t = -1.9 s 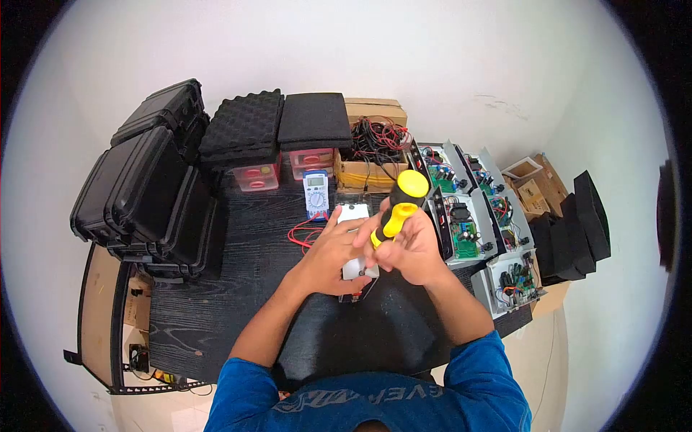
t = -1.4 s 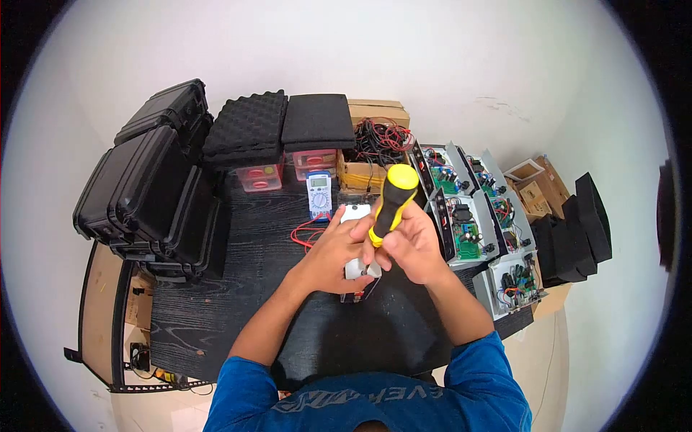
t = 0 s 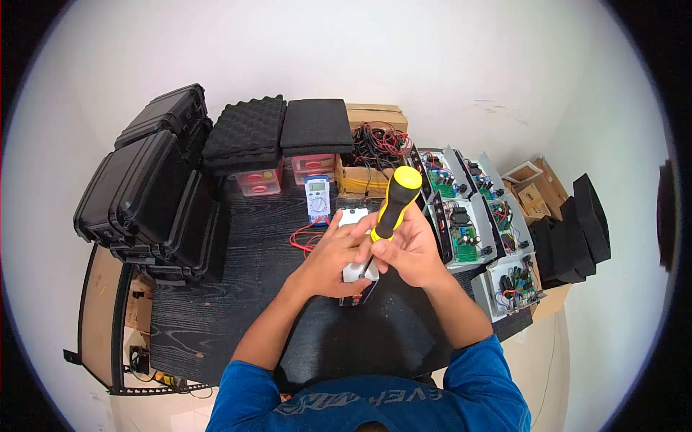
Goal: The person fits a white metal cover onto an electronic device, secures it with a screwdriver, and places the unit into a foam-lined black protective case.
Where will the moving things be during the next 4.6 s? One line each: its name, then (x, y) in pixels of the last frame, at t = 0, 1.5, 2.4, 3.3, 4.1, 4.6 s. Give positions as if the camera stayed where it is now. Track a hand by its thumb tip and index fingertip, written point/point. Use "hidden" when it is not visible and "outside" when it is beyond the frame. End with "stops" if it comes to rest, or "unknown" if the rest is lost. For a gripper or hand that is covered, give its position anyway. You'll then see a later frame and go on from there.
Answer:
yellow and black screwdriver: (388, 219) (375, 226) (374, 230) (382, 155) (363, 149) (397, 218)
left hand: (364, 282)/(368, 266) (362, 284)/(371, 265) (364, 285)/(376, 258) stops
right hand: (380, 234)/(366, 208) (373, 259)/(368, 228) (373, 248)/(365, 229) (386, 156)/(379, 146) (359, 151)/(367, 145) (393, 221)/(402, 205)

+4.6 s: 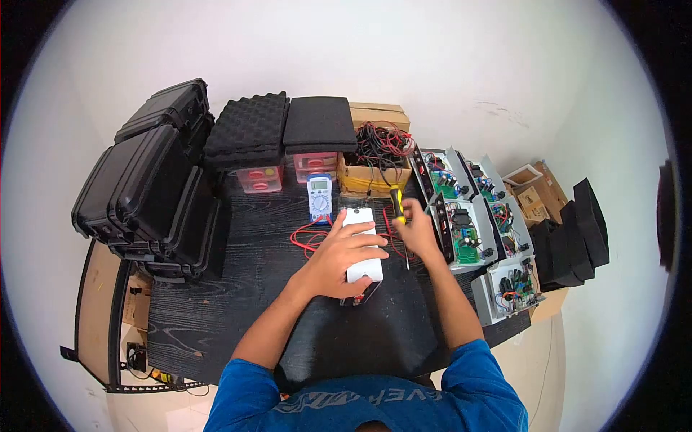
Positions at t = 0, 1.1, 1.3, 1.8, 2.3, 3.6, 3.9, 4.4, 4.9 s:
yellow and black screwdriver: (400, 218) (416, 231) stops
electronic device with white metal cover: (360, 256) (367, 268) (353, 283) (344, 289) (340, 289) (356, 260) (359, 260) (363, 259) (365, 259)
left hand: (365, 281)/(384, 258) (366, 305)/(376, 233) (355, 316)/(366, 246) (345, 321)/(360, 256) (336, 299)/(334, 248) (335, 283)/(376, 258) (340, 280)/(379, 258) (351, 278)/(384, 257) (360, 284)/(388, 257)
right hand: (395, 221)/(404, 205) (412, 241)/(401, 233) (393, 258)/(387, 255) (363, 311)/(380, 255) (337, 324)/(320, 271) (374, 296)/(368, 217) (362, 215)/(363, 203) (364, 204)/(363, 205) (362, 204)/(364, 206)

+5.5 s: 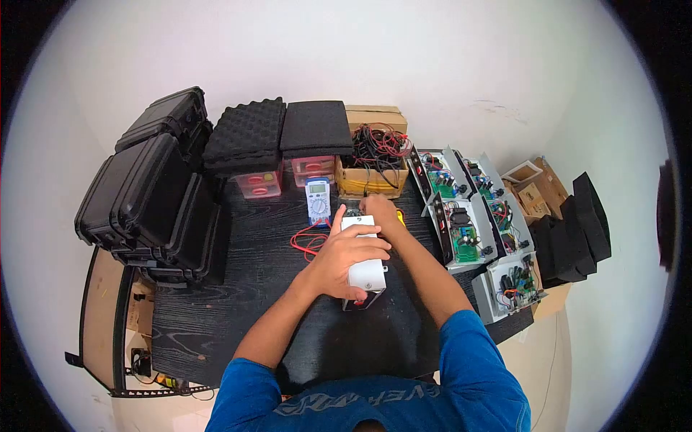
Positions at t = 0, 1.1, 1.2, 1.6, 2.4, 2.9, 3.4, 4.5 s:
left hand: (367, 302)/(385, 257) (374, 299)/(394, 269) (376, 298)/(394, 270) (380, 300)/(394, 271) (376, 301)/(390, 269) (374, 301)/(388, 270) stops
right hand: (365, 208)/(364, 208) (394, 261)/(390, 252) (389, 281)/(389, 274) (387, 288)/(386, 284) (378, 293)/(377, 283) (377, 294)/(376, 282) stops

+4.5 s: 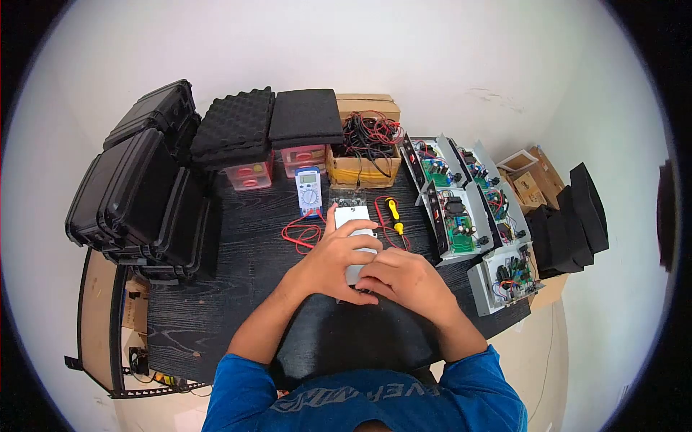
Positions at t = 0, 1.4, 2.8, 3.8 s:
yellow and black screwdriver: (399, 227) (448, 217) (418, 238) (438, 242)
left hand: (369, 299)/(381, 268) (372, 283)/(381, 269) (374, 284)/(384, 267) (378, 283)/(384, 268)
right hand: (364, 289)/(367, 279) (462, 220)/(464, 178) (412, 254)/(409, 217) (411, 264)/(433, 223)

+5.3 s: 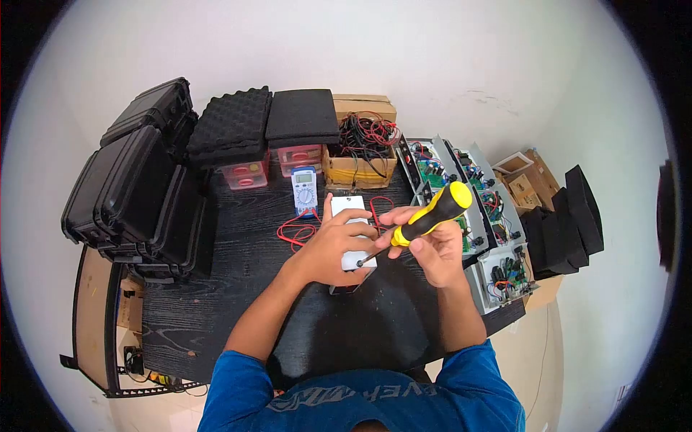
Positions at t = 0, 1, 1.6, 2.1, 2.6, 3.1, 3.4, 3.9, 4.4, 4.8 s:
yellow and black screwdriver: (413, 229) (418, 230) (427, 223) (390, 222) (390, 234) stops
electronic device with white metal cover: (351, 244) (352, 244) (355, 244) (341, 243) (335, 243) (337, 244) (342, 246) stops
small black screw: (359, 264) (360, 263) (363, 261) (358, 262) (351, 264) (343, 265) stops
left hand: (364, 273)/(374, 256) (364, 272)/(376, 253) (366, 272)/(379, 253) (346, 269)/(364, 254) (344, 265)/(359, 254) (341, 259)/(355, 238) (348, 214)/(358, 210) (323, 174)/(353, 197) (326, 173)/(352, 190) (326, 172)/(351, 181)
right hand: (407, 244)/(400, 217) (397, 249)/(409, 214) (418, 243)/(421, 213) (381, 222)/(391, 206) (359, 205)/(359, 197) (346, 204)/(350, 199) (348, 197)/(352, 196) (348, 185)/(346, 179) (342, 199)/(340, 193) (342, 197)/(332, 181)

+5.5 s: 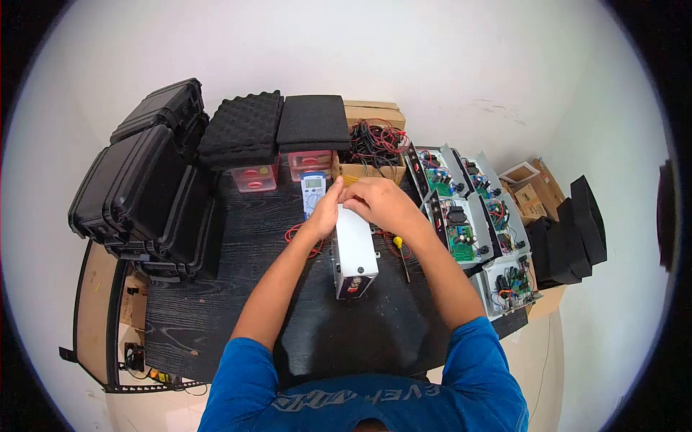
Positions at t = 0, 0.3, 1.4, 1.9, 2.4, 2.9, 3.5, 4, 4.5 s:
yellow and black screwdriver: (398, 241) (398, 241) (402, 234) (411, 154) (404, 158) (404, 155) (394, 149) stops
small black screw: hidden (348, 204) (357, 205) (364, 203) stops
left hand: (335, 178)/(362, 194) (334, 177)/(360, 193) (355, 203)/(372, 209) (359, 202)/(374, 209) (362, 202)/(377, 209) (363, 200)/(379, 208) (381, 272)/(390, 243) (379, 271)/(387, 247) (350, 175)/(380, 204)
right hand: (349, 205)/(347, 199) (351, 208)/(346, 201) (395, 231)/(404, 220) (416, 148)/(422, 126) (406, 154)/(415, 127) (396, 152)/(400, 135) (388, 151)/(388, 140) (389, 150)/(384, 144) (393, 152)/(384, 138)

